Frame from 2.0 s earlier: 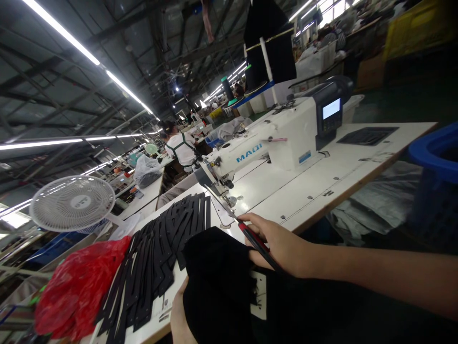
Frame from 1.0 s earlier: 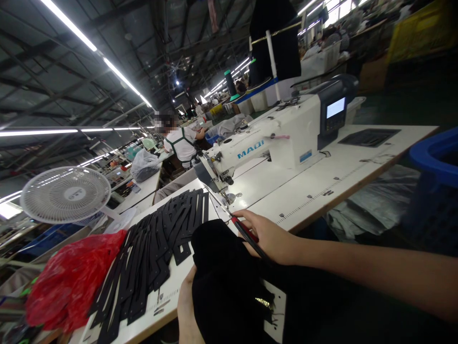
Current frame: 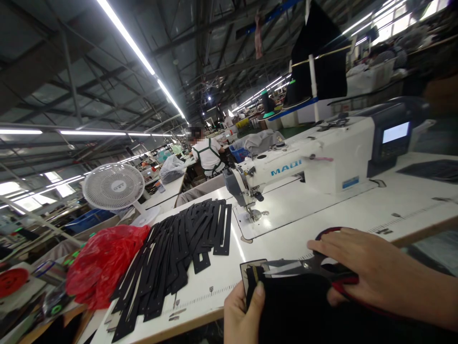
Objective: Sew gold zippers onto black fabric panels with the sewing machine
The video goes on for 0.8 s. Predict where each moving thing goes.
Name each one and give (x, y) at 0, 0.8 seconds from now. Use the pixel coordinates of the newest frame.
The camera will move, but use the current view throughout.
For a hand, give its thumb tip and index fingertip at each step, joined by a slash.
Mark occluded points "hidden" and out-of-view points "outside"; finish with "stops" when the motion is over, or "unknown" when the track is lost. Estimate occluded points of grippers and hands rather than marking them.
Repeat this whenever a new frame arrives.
left hand: (266, 284)/(265, 273) (275, 295)/(277, 278)
right hand: (333, 280)/(309, 250) (342, 322)/(303, 264)

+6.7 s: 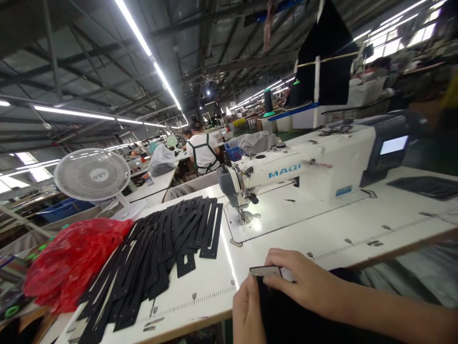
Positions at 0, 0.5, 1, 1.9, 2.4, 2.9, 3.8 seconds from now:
black fabric panel with gold zipper: (290, 317) outside outside outside outside (395, 340) outside
left hand: (257, 275)/(258, 276) (283, 319)/(284, 305) (272, 329)/(267, 299) outside outside/(276, 325) (316, 335)/(320, 315) (301, 340)/(302, 317)
right hand: (265, 283)/(267, 286) (274, 288)/(281, 307) (291, 327)/(288, 322) outside (387, 312)/(375, 300) (411, 250)/(408, 262) outside/(349, 330)

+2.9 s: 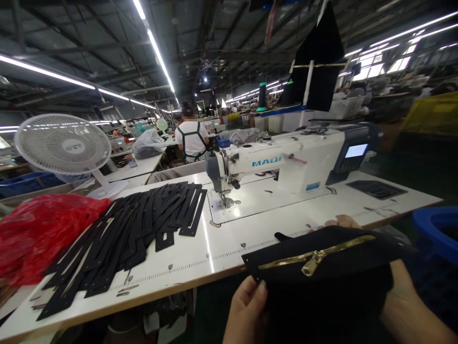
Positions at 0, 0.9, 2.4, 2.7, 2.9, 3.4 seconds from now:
black fabric panel with gold zipper: (322, 287) (279, 300) (273, 313) (270, 317) (267, 319) (246, 327)
left hand: (268, 287)/(275, 276) (256, 289)/(260, 276) unknown
right hand: (346, 226)/(341, 235) (299, 291)/(292, 279) (258, 268)/(261, 289) (258, 271)/(262, 291) (259, 272)/(262, 291) (237, 272)/(242, 290)

